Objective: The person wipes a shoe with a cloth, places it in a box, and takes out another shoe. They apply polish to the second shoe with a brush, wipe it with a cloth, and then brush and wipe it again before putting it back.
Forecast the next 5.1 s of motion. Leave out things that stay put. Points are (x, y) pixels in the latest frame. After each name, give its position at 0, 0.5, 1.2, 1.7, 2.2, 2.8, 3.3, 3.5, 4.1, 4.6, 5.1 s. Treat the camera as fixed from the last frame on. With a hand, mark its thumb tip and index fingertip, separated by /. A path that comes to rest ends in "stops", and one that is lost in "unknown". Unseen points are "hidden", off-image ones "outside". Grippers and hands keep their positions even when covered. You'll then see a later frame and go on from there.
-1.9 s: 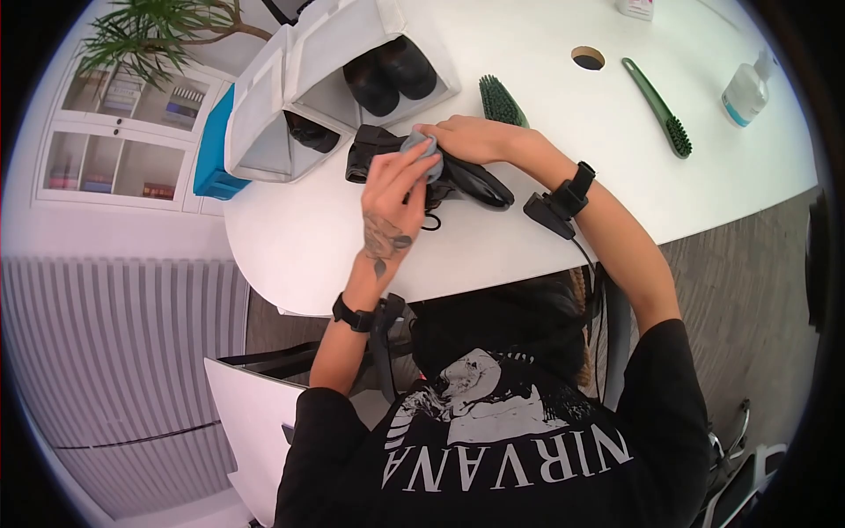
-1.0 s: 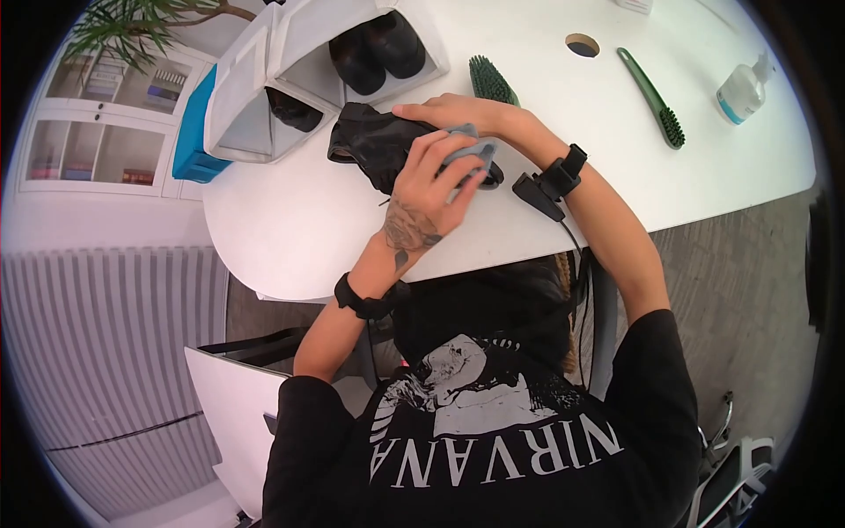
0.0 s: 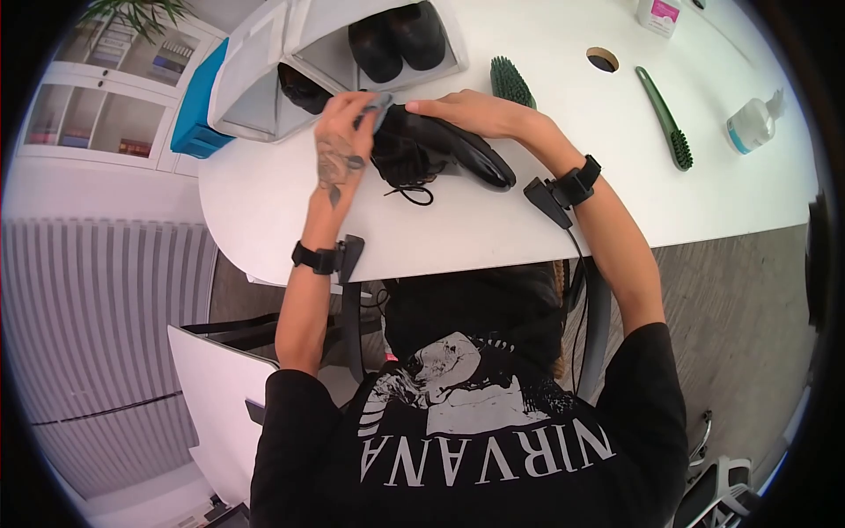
black leather lace-up shoe: (428, 145) (430, 145) (427, 144) (430, 141) (426, 135) (424, 136) (425, 137) (428, 140) (430, 139) (426, 133) (421, 129)
small grey-blue cloth: (378, 110) (386, 118) (346, 120) (404, 128) (424, 156) (430, 167) (411, 174) (368, 142) (407, 162) (445, 147) (470, 144)
left hand: (376, 111)/(379, 95) (381, 114)/(383, 98) (344, 128)/(349, 110) (398, 143)/(407, 122) (415, 170)/(427, 152) (418, 181)/(431, 166) (400, 178)/(406, 162) (364, 145)/(365, 130) (402, 171)/(412, 153) (439, 165)/(452, 145) (454, 159)/(475, 137)
right hand: (407, 106)/(443, 128) (409, 112)/(435, 125) (411, 108)/(447, 129) (413, 102)/(442, 119) (414, 100)/(442, 118) (414, 103)/(437, 116) (414, 103)/(441, 118) (411, 105)/(438, 123) (414, 105)/(440, 121) (415, 101)/(436, 115) (417, 101)/(428, 108)

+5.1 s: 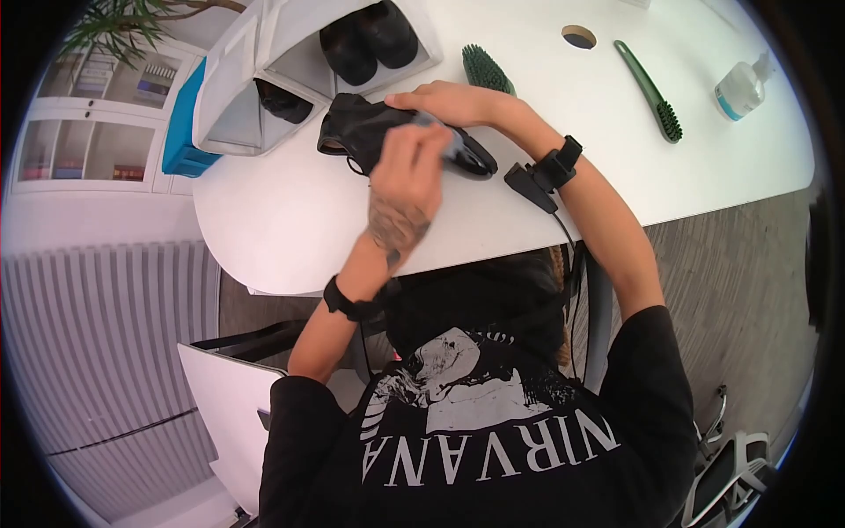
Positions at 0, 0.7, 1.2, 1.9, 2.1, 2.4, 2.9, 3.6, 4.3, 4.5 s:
black leather lace-up shoe: (396, 128) (398, 137) (404, 130) (391, 132) (383, 134) (389, 141) (395, 140) (401, 138) (379, 148) (381, 165)
small grey-blue cloth: (442, 139) (440, 177) (456, 173) (353, 193) (352, 192) (359, 178) (354, 165) (320, 144) (287, 149) (289, 151)
left hand: (428, 155)/(446, 131) (426, 192)/(443, 171) (440, 194)/(457, 175) (351, 193)/(354, 174) (353, 192)/(356, 174) (357, 177)/(360, 158) (353, 163)/(348, 142) (317, 141)/(316, 124) (287, 144)/(285, 131) (289, 145)/(286, 131)
right hand: (387, 101)/(402, 106) (400, 90)/(407, 115) (412, 103)/(395, 88) (398, 150)/(354, 113) (377, 143)/(352, 115) (349, 126)/(354, 113) (337, 126)/(340, 122) (361, 123)/(350, 83) (378, 153)/(349, 87) (374, 184)/(347, 115)

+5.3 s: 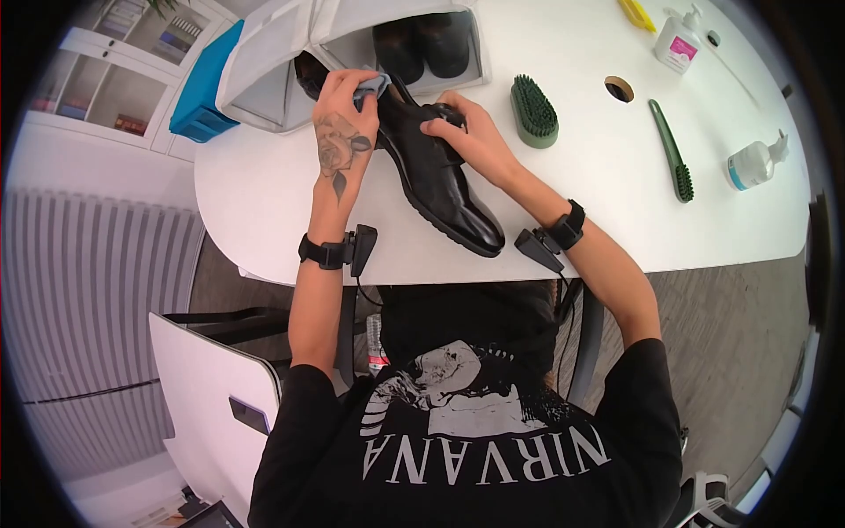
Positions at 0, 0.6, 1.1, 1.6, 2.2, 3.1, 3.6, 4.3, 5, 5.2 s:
black leather lace-up shoe: (430, 169) (438, 167) (441, 170) (439, 154) (434, 161) (457, 165) (456, 172) stops
small grey-blue cloth: (372, 90) (409, 97) (438, 135) (468, 185) (478, 223) (425, 94) (461, 102) (447, 94) (424, 130) (444, 152)
left hand: (370, 90)/(372, 75) (410, 103)/(417, 88) (415, 145)/(440, 128) (428, 186)/(465, 175) (439, 218)/(478, 210) (433, 94)/(434, 87) (460, 100)/(464, 92) (453, 91)/(452, 83) (428, 130)/(434, 121) (446, 153)/(459, 142)
right hand: (422, 126)/(435, 119) (453, 86)/(468, 126) (454, 88)/(468, 128) (454, 92)/(471, 130) (450, 89)/(474, 130) (463, 91)/(459, 116) (486, 78)/(456, 115) (483, 78)/(459, 115) stops

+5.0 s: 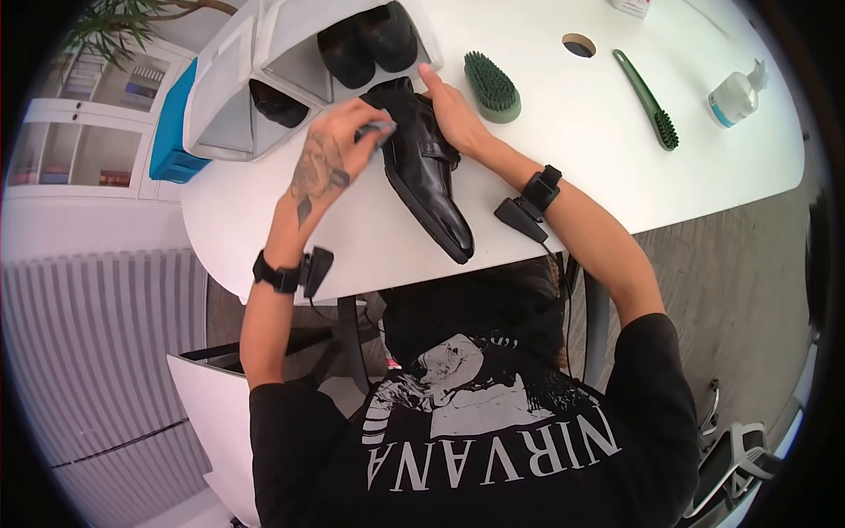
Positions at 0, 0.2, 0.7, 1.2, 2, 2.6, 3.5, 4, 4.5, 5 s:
black leather lace-up shoe: (421, 164) (424, 166) (420, 169) (418, 162) (425, 176) (422, 162) (419, 154) (412, 159) (408, 154) (396, 171)
small grey-blue cloth: (378, 131) (398, 149) (395, 96) (372, 80) (429, 151) (429, 181) (432, 178) (462, 225) (451, 177) (465, 242)
left hand: (381, 131)/(385, 119) (401, 150)/(411, 136) (400, 107)/(406, 97) (380, 76)/(377, 70) (430, 153)/(441, 142) (417, 185)/(435, 170) (420, 202)/(439, 184) (431, 234)/(460, 215) (443, 213)/(456, 199) (455, 271)/(472, 257)
right hand: (426, 65)/(423, 107) (429, 63)/(422, 107) (427, 66)/(418, 106) (429, 61)/(420, 102) (425, 66)/(422, 113) (420, 74)/(417, 92) (411, 86)/(411, 84) (412, 82)/(409, 86) (411, 97)/(402, 84) (389, 101)/(403, 112)

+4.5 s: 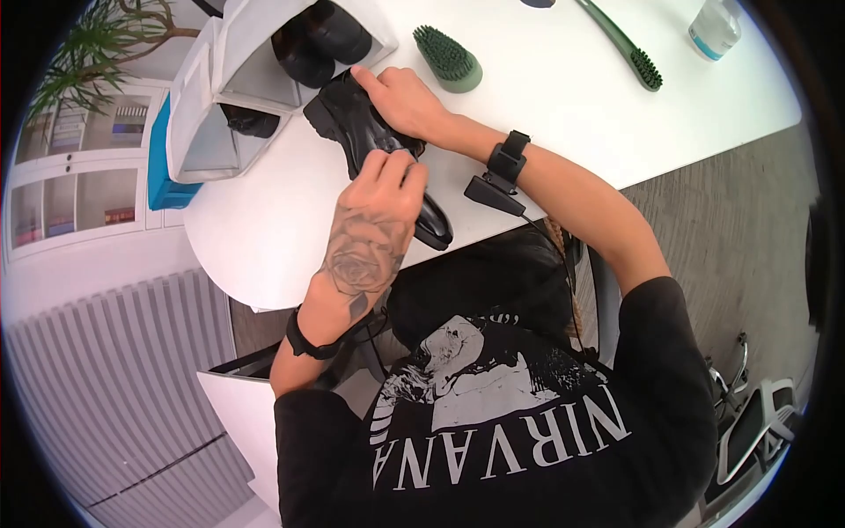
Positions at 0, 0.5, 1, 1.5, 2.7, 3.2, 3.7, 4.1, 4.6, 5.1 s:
black leather lace-up shoe: (375, 143) (364, 161) (319, 187) (320, 196) (323, 188) (323, 189) (325, 186) (318, 184) (238, 206) (238, 206)
small grey-blue cloth: (407, 158) (436, 222) (263, 235) (320, 244) (336, 242) (338, 230) (313, 250) (281, 233) (270, 188) (265, 198)
green oval scrub brush: (448, 59) (448, 59) (448, 59) (448, 59) (448, 59) (448, 59) (448, 59) (448, 59) (435, 57) (338, 50)
left hand: (406, 197)/(415, 180) (431, 254)/(445, 236) (271, 233)/(266, 216) (314, 262)/(324, 240) (331, 260)/(341, 245) (344, 267)/(351, 250) (314, 260)/(320, 243) (281, 248)/(286, 230) (274, 175)/(267, 155) (348, 103)/(288, 64)
right hand: (366, 86)/(357, 74) (339, 96)/(360, 102) (324, 185)/(342, 150) (310, 188)/(317, 157) (327, 166)/(326, 145) (326, 168)/(336, 146) (326, 169)/(341, 150) (329, 163)/(344, 145) (435, 76)/(452, 43) (355, 37)/(362, 28)

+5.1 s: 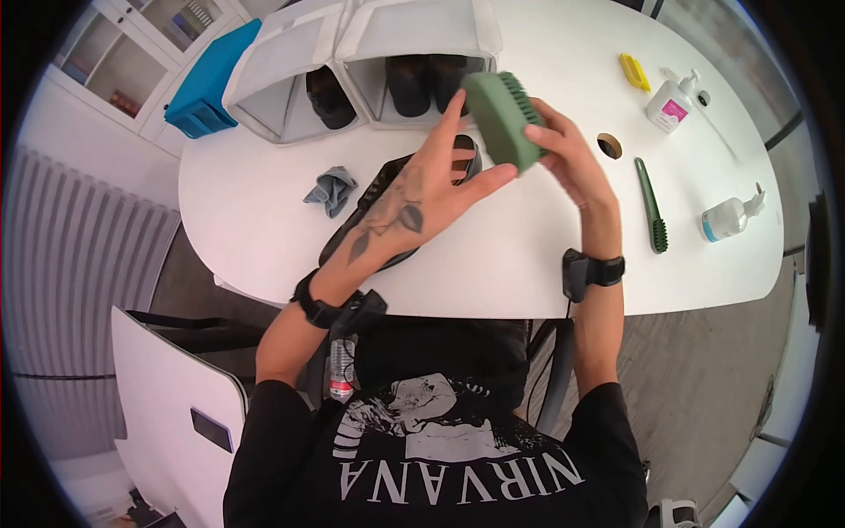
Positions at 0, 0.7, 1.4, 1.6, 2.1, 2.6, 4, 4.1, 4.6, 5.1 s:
black leather lace-up shoe: (389, 191) (416, 213) (412, 221) (408, 224) (410, 221) (416, 219) (405, 211) (400, 210) (401, 226) (399, 218)
green oval scrub brush: (503, 121) (344, 197) (322, 248) (343, 206) (354, 165) (351, 160) (392, 225) (409, 267) (357, 232) (377, 271)
left hand: (497, 172)/(453, 97) (344, 206)/(336, 156) (331, 258)/(336, 213) (352, 218)/(345, 178) (361, 170)/(356, 135) (365, 169)/(356, 128) (400, 248)/(406, 198) (410, 273)/(424, 225) (371, 257)/(380, 209) (370, 275)/(393, 229)
right hand: (525, 124)/(509, 108) (412, 225)/(419, 189) (416, 207)/(421, 192) (418, 203)/(435, 199) (451, 228)/(472, 222) (414, 199)/(437, 220) (407, 318)/(402, 284) (405, 319)/(403, 283) (399, 316)/(403, 279) (400, 314)/(410, 281)

